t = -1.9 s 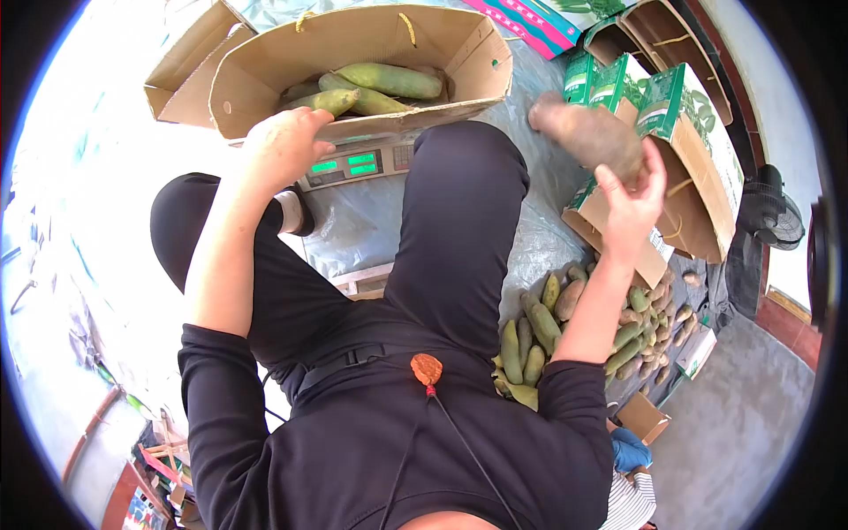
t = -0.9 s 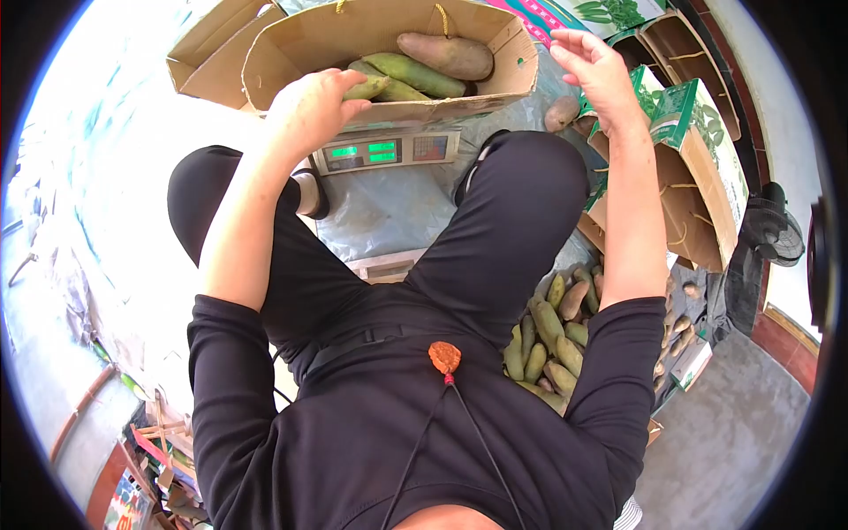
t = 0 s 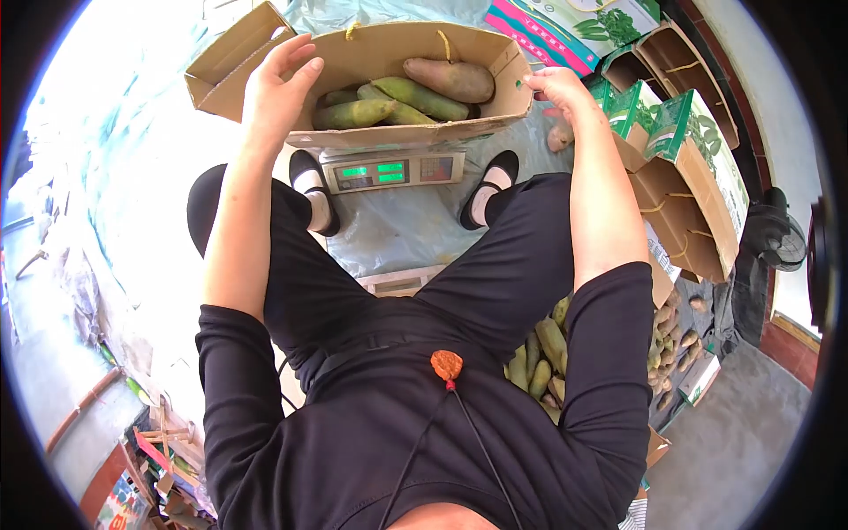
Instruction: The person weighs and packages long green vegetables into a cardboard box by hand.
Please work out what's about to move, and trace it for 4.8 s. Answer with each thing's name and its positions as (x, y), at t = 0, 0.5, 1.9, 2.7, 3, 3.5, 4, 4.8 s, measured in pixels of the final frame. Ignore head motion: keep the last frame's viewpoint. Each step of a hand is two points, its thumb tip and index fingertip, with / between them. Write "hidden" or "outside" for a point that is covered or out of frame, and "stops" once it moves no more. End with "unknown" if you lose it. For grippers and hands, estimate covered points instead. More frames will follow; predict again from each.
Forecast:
cardboard box with yellow rope handles: (400, 85) (391, 82) (228, 155) (231, 299) (217, 303) (218, 301) (227, 343) (417, 418)
left hand: (319, 60)/(309, 35) (262, 65)/(252, 63) (179, 221)/(179, 218) (182, 337)/(173, 340) (205, 220)/(196, 214) (274, 252)/(258, 249) (285, 331)/(280, 322) (222, 142)/(224, 129)
right hand: (521, 79)/(526, 79) (515, 83)/(530, 88) (314, 78)/(324, 72) (220, 227)/(235, 214) (262, 94)/(275, 94) (433, 95)/(432, 94) (445, 115)/(448, 105) (623, 66)/(612, 57)

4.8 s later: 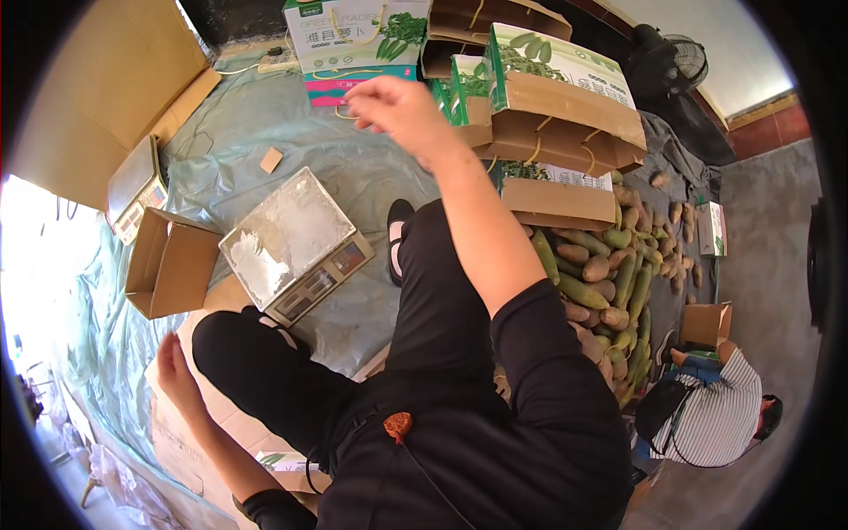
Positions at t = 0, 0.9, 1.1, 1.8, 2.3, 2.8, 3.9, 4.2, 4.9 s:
cardboard box with yellow rope handles: (563, 103) (562, 93) (558, 90) (269, 132) (251, 218) (266, 221) (266, 219) (260, 222) (253, 230)
long green radish: hidden (522, 269) (522, 269) (522, 269) (522, 269) (522, 269) (502, 300) (493, 290) (280, 155)
left hand: (173, 344)/(170, 333) (300, 284)/(299, 269) (297, 281)/(295, 266) (297, 288)/(295, 272) (274, 281)/(269, 264) (252, 280)/(236, 253) (254, 279)/(251, 269) (254, 281)/(252, 272) (252, 286)/(253, 278)
right hand: (352, 104)/(348, 100) (577, 100)/(567, 101) (578, 91)/(576, 89) (312, 132)/(311, 122) (292, 238)/(286, 239) (362, 162)/(356, 146) (508, 301)/(505, 291) (496, 301)/(495, 284) (308, 178)/(280, 132)

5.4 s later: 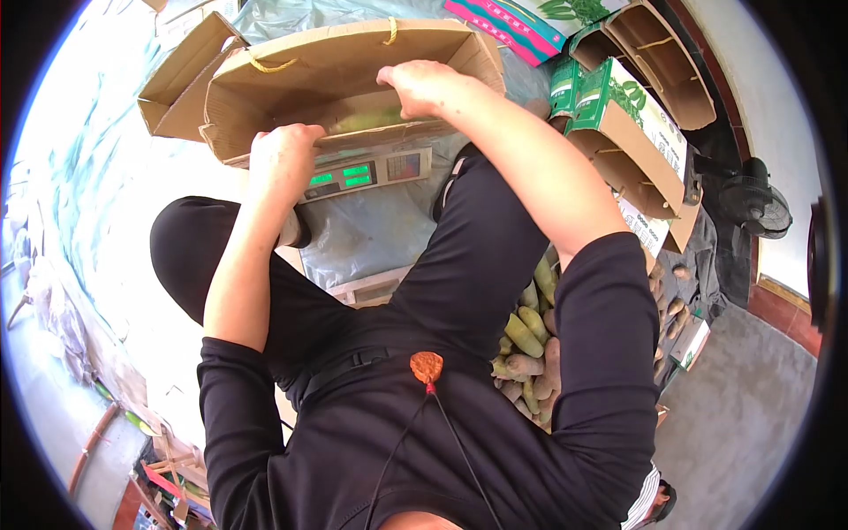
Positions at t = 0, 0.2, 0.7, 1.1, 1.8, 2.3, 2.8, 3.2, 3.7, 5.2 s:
cardboard box with yellow rope handles: (351, 90) (353, 95) (366, 103) (368, 103) (358, 90) (352, 89) (353, 90) (357, 98) (366, 105) (353, 88)
green radish with a thin root: hidden hidden (522, 325) (512, 321) (519, 278) (598, 140) (429, 73) (391, 101) stops
tapered green radish: hidden hidden (508, 313) (508, 313) (508, 313) (508, 313) (508, 313) (508, 313) (508, 313) (562, 200)
right hand: (407, 112)/(384, 80) (407, 85)/(392, 51) (519, 205)/(523, 193) (499, 303)/(501, 298) (535, 252)/(529, 256) (668, 115)/(650, 107) (450, 10)/(440, 19) (459, 64)/(449, 54) (502, 252)/(502, 248) (573, 212)/(589, 200)

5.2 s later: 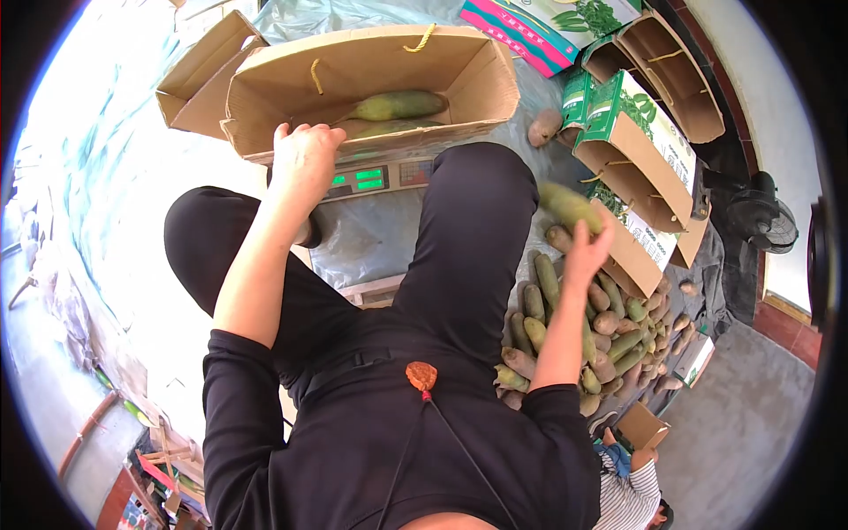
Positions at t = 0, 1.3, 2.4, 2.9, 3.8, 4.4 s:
cardboard box with yellow rope handles: (371, 90) (377, 103) (386, 93) (379, 92) (359, 83) (352, 82)
tapered green radish: (571, 208) (352, 123) stops
green radish with a curled root: hidden hidden hidden (502, 270) (333, 90) (360, 91)
right hand: (582, 221)/(598, 209) (549, 171)/(545, 160) (450, 310)/(457, 305) (491, 285)/(509, 268) (339, 97)/(313, 71) (365, 108)/(352, 72)

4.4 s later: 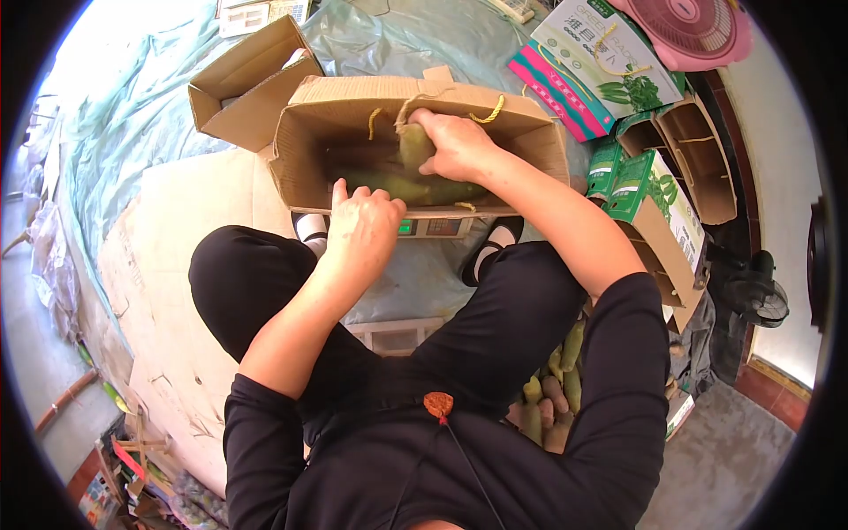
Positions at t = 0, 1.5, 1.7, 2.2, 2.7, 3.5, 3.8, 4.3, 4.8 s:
cardboard box with yellow rope handles: (419, 146) (413, 147) (411, 147) (417, 149) (448, 170) (457, 166) (454, 158) (446, 160) (442, 164)
tapered green radish: (387, 184) (387, 179) (373, 188) (379, 187) (407, 186) stops
green radish with a curled root: (415, 146) (380, 159) stops
reddish-brown radish: hidden hidden hidden hidden hidden (494, 299) (511, 295) (540, 287) (551, 146)
left hand: (375, 221)/(387, 219) (383, 228)/(390, 221) (384, 229)/(390, 222) (383, 220)/(390, 216) (392, 218)/(402, 204) (400, 225)/(406, 203) (395, 224)/(397, 206) stops
right hand: (423, 172)/(415, 129) (422, 197)/(430, 169) (410, 214)/(406, 180) (417, 187)/(409, 169) (570, 189)/(565, 164) (508, 308)/(511, 291) (496, 299)/(494, 291) (530, 299)/(553, 283) (569, 205)/(602, 164)

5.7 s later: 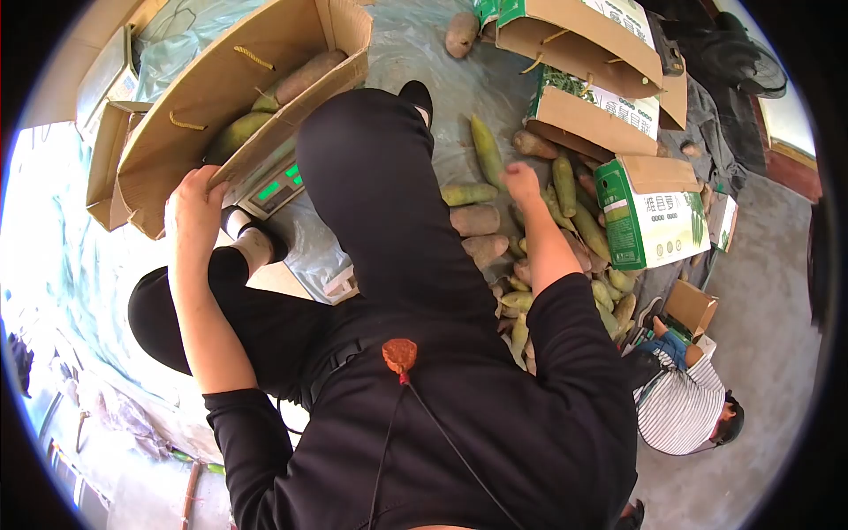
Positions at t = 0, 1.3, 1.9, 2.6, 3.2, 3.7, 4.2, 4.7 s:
cardboard box with yellow rope handles: (245, 109) (230, 102) (219, 115) (236, 110) (231, 98) (221, 104) (213, 112) (210, 119)
long pointed green radish: (488, 152) (478, 88) (211, 91) (235, 146) stops
long green radish: (469, 195) (469, 195) (469, 195) (469, 195) (469, 159) (470, 118) (470, 8) (191, 139)
right hand: (501, 176)/(510, 169) (477, 119)/(487, 91) (240, 98)/(215, 62) (471, 132)/(476, 118) (441, 175)/(439, 169) (468, 162)/(468, 146) (527, 30)/(554, 8) (326, 32)/(329, 6)

